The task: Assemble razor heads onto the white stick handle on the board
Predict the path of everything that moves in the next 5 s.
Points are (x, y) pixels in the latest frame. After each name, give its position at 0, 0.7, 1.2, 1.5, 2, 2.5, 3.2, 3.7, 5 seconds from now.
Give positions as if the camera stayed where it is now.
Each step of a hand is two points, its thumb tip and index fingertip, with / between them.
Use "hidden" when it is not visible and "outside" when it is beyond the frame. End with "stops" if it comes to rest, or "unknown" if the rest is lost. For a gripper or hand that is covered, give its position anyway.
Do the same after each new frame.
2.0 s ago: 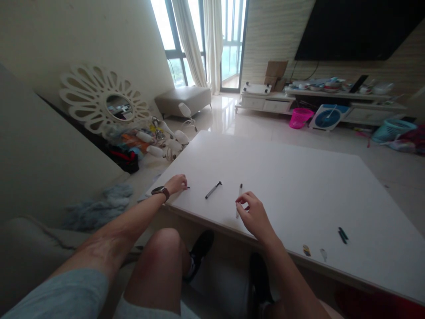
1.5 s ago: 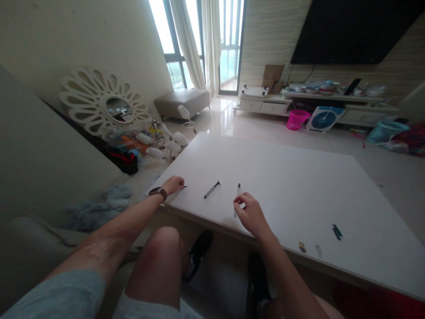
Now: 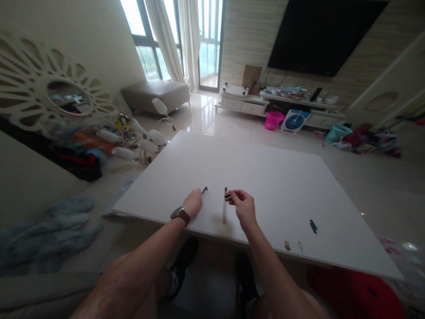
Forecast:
black and silver razor handle: (203, 191) (243, 193) (230, 197) (229, 200) (233, 196) (237, 200) (233, 200) (236, 196) (236, 200)
dark green razor head: (228, 196) (248, 197) (239, 198) (237, 198) stops
left hand: (198, 198)/(201, 195) (241, 195)/(240, 203) (230, 196)/(229, 206) (235, 198)/(235, 208) (236, 196)/(237, 205) (238, 199)/(240, 206) (236, 199)/(236, 206) (234, 198)/(237, 201) (230, 201)/(233, 202)
right hand: (230, 189)/(228, 193) (250, 190)/(252, 191) (239, 190)/(242, 191) (236, 191)/(240, 195) (239, 195)/(239, 194) (239, 198)/(238, 196) (240, 202)/(237, 196) (240, 199)/(237, 195) (240, 205)/(235, 196)

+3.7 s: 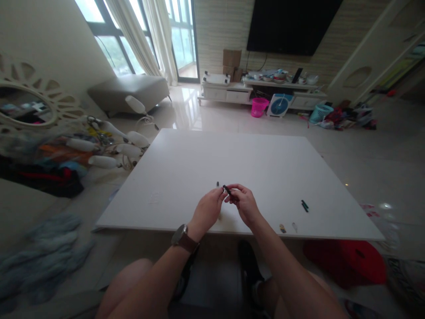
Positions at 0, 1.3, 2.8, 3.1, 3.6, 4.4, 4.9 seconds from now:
black and silver razor handle: (222, 193) (221, 195) (221, 196) (220, 196) (222, 197) (214, 202) (217, 206)
dark green razor head: (227, 191) (226, 191) (225, 192) (224, 193) (225, 192) (218, 200) (222, 203)
left hand: (225, 193)/(228, 195) (222, 197)/(225, 197) (222, 199)/(227, 200) (221, 199)/(226, 201) (228, 199)/(226, 207) (215, 201)/(213, 209) (217, 204)/(215, 212)
right hand: (231, 193)/(227, 189) (232, 199)/(225, 191) (230, 202)/(225, 192) (229, 203)/(224, 193) (227, 198)/(222, 192) (218, 204)/(218, 198) (222, 205)/(222, 201)

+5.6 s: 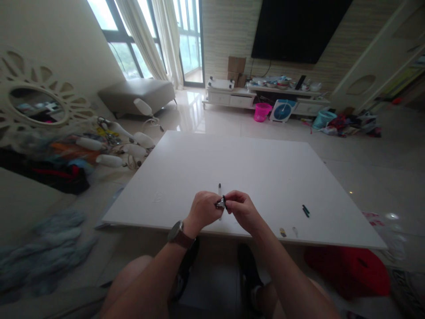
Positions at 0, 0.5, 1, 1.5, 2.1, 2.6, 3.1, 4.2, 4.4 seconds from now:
black and silver razor handle: (218, 205) (219, 204) (222, 203) (222, 203) (222, 205) (221, 208) (220, 213) (223, 221) (225, 225)
left hand: (220, 204)/(217, 212) (219, 203)/(217, 211) (224, 204)/(224, 211) (221, 203)/(222, 209) (223, 205)/(223, 211) (233, 215)/(223, 218) (230, 224)/(225, 221) (227, 226)/(216, 220) (230, 231)/(220, 224)
right hand: (225, 204)/(225, 200) (223, 202)/(224, 200) (228, 200)/(226, 193) (228, 202)/(226, 196) (227, 205)/(227, 205) (233, 199)/(233, 204) (223, 208)/(229, 217) (224, 204)/(228, 219) (227, 209)/(232, 224)

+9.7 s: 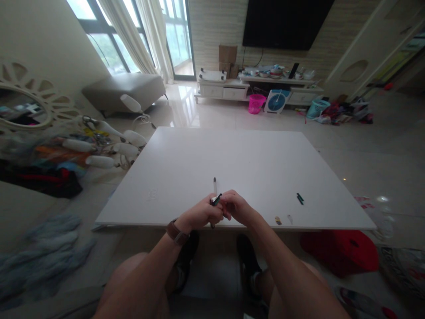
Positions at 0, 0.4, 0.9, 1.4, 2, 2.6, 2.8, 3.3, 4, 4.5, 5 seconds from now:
black and silver razor handle: (212, 208) (213, 208) (213, 208) (212, 202) (213, 200) (213, 199) (212, 199) (215, 200) (217, 203) (214, 199) (216, 198)
left hand: (221, 220)/(218, 218) (220, 218)/(220, 217) (219, 219)/(228, 217) (226, 207)/(217, 212) (224, 205)/(212, 208) (214, 202)/(209, 208) (211, 201)/(209, 209) (220, 201)/(213, 210) (224, 205)/(217, 213) (223, 199)/(214, 210) (217, 198)/(216, 206)
right hand: (220, 198)/(224, 212) (219, 198)/(223, 209) (219, 200)/(223, 210) (219, 199)/(226, 204) (220, 199)/(224, 201) (219, 198)/(224, 197) (218, 198)/(225, 198) (221, 200)/(227, 198) (224, 203)/(230, 201) (219, 197)/(220, 193) (220, 198)/(221, 196)

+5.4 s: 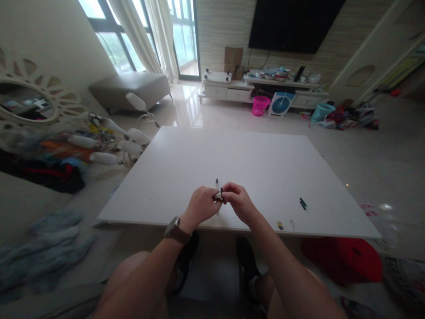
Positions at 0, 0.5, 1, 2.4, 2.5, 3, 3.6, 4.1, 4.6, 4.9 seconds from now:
black and silver razor handle: (217, 197) (221, 195) (216, 184) (218, 193) (219, 192) (218, 190) stops
dark green razor head: (222, 195) (233, 191) (223, 179) (229, 190) (229, 189) (228, 189) (225, 187) (236, 179) (243, 178) (247, 184)
left hand: (220, 198)/(220, 204) (226, 194)/(225, 195) (223, 184)/(220, 183) (226, 193)/(225, 193) (226, 193)/(226, 192) (225, 191)/(225, 192) (222, 190)/(222, 190) stops
right hand: (221, 195)/(222, 194) (234, 190)/(235, 188) (225, 188)/(226, 179) (227, 193)/(226, 189) (228, 192)/(227, 189) (226, 191)/(226, 191) (224, 189)/(223, 188) (234, 181)/(234, 181) (242, 178)/(242, 178) (249, 184)/(241, 183)

